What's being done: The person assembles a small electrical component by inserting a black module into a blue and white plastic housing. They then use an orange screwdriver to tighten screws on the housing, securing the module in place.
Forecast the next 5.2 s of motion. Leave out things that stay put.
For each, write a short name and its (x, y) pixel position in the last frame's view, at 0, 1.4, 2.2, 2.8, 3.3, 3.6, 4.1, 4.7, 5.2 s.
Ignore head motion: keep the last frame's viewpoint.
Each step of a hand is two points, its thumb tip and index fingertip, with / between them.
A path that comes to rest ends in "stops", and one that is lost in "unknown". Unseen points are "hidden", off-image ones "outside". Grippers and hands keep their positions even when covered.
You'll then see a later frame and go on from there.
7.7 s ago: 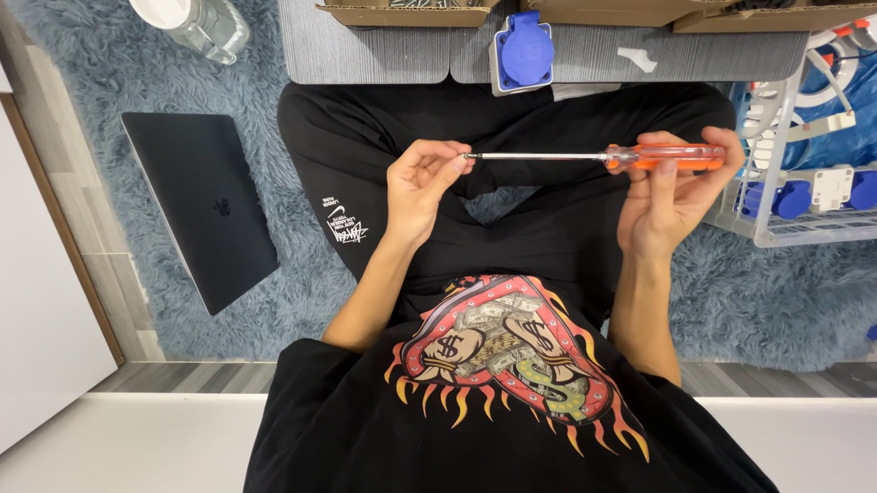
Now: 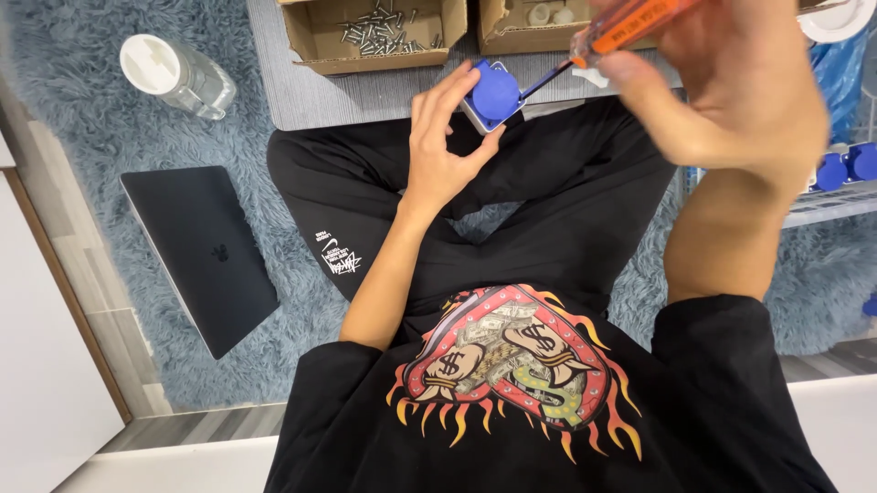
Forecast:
orange-handled screwdriver: (592, 44) (590, 62) (600, 61) (530, 46) (479, 35) (469, 24) (579, 85) (579, 145) (577, 151)
small silver screw: (521, 99) (498, 77) (508, 72) (529, 98) hidden hidden hidden hidden hidden
small silver screw: hidden hidden hidden hidden hidden hidden (401, 56) (416, 147) (416, 156)
left hand: (501, 130)/(477, 75) (499, 131)/(473, 91) (501, 128)/(474, 89) (510, 127)/(479, 86) (522, 114)/(469, 84) (516, 137)/(462, 104) (402, 145)/(397, 128) (422, 156)/(425, 142) (425, 164)/(421, 154)
right hand: (613, 58)/outside (608, 70)/outside (570, 58)/outside unknown

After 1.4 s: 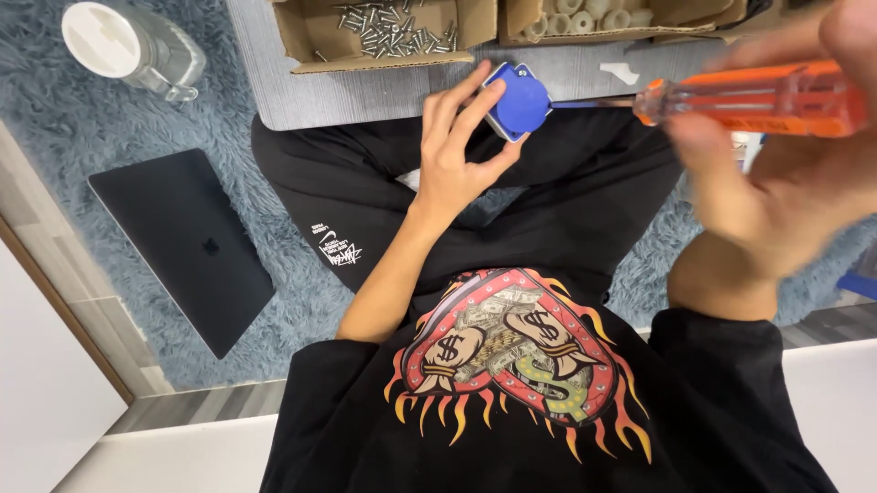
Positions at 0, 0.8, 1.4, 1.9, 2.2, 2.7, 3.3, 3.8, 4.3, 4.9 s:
orange-handled screwdriver: (665, 101) (677, 101) (596, 80) (536, 63) (522, 45) (640, 115) (618, 162) (616, 168) (632, 180) (728, 119)
blue and white socket housing: (518, 103) (522, 101) (525, 99) (519, 84) stops
small silver screw: hidden hidden hidden hidden hidden (428, 66) (436, 159) (435, 168) (478, 199) (580, 141)
left hand: (521, 126)/(498, 87) (523, 123)/(500, 85) (532, 121)/(505, 83) (549, 109)/(494, 79) (542, 138)/(485, 103) (417, 151)/(411, 131) (441, 167)/(445, 151) (443, 172)/(439, 163) (479, 202)/(473, 197) (514, 120)/(502, 80)
right hand: (681, 107)/(832, 18) (636, 88)/(836, 20) unknown

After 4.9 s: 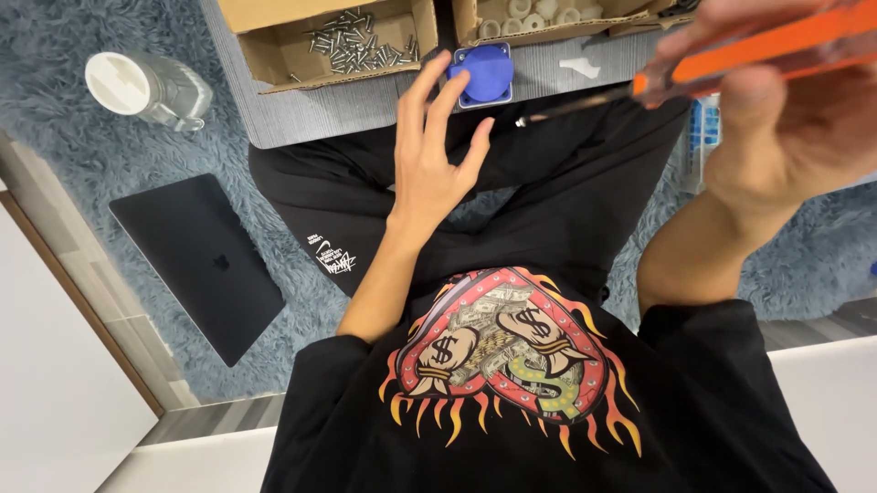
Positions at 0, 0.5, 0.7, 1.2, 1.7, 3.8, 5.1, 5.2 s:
orange-handled screwdriver: (655, 85) (629, 53) (614, 53) (595, 51) (595, 50) (601, 72) (586, 80) (596, 82)
small silver screw: (521, 122) (515, 92) (513, 91) (515, 91) (516, 93) (523, 94) stops
right hand: (737, 76)/(711, 25) (705, 33)/outside (680, 38)/outside (590, 49)/outside (603, 30)/outside (644, 93)/outside (550, 81)/(639, 19) (542, 80)/(653, 12)

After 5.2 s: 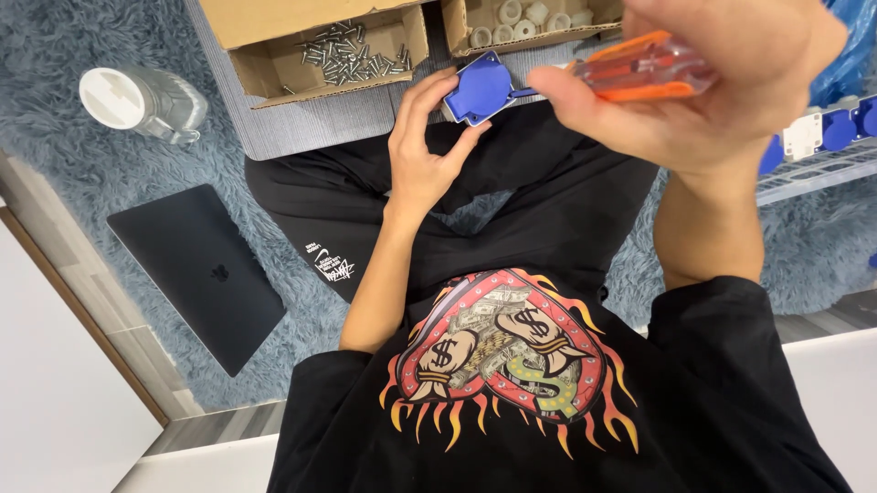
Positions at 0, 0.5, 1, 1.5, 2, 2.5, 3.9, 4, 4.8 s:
orange-handled screwdriver: (581, 79) (572, 76) (593, 65) (571, 81) (579, 84) (557, 88) (553, 95) (548, 91) (545, 102)
small silver screw: (511, 96) (513, 92) (515, 95) (513, 94) (509, 98) (501, 98) (486, 105) (477, 108) (476, 110)
right hand: (527, 79)/(634, 8) (599, 89)/(610, 1) (536, 56)/(653, 23) (602, 93)/(654, 19) (531, 72)/(626, 9) (577, 106)/(629, 9) (535, 91)/(639, 6) (572, 96)/(634, 4) (552, 79)/(664, 18)

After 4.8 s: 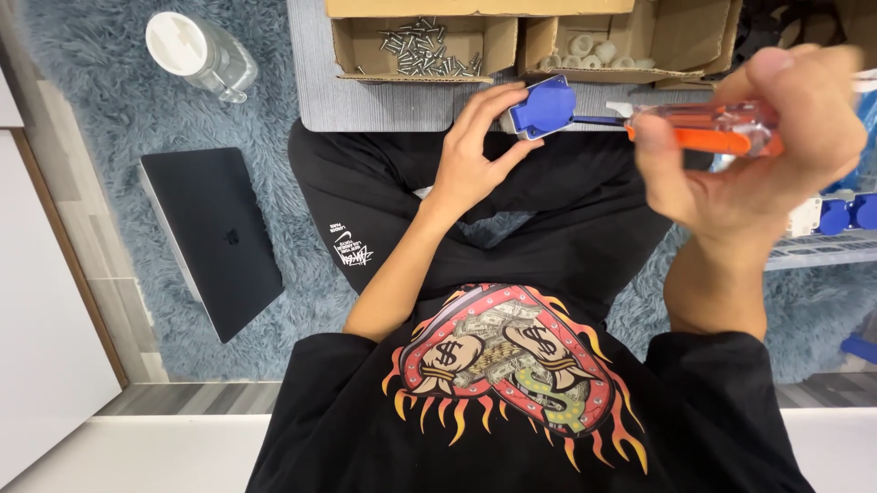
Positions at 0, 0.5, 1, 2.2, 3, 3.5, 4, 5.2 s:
orange-handled screwdriver: (639, 123) (639, 128) (665, 135) (676, 115) (664, 138) (660, 141) (700, 136) (564, 51)
small silver screw: (571, 119) (569, 118) (585, 116) (602, 115) (597, 138) (580, 158) hidden hidden
left hand: (540, 140)/(525, 94) (541, 138)/(525, 94) (543, 137)/(528, 93) (543, 140)/(528, 97) (544, 144)/(530, 99) (544, 147)/(529, 103) (541, 145)/(532, 102) (566, 155)/(518, 104)
right hand: (647, 105)/(772, 69) (650, 143)/(764, 72) (609, 131)/(793, 103) (691, 137)/(824, 43) (683, 143)/(756, 84) (667, 103)/(761, 106) (782, 94)/(814, 89) (583, 66)/(648, 46)

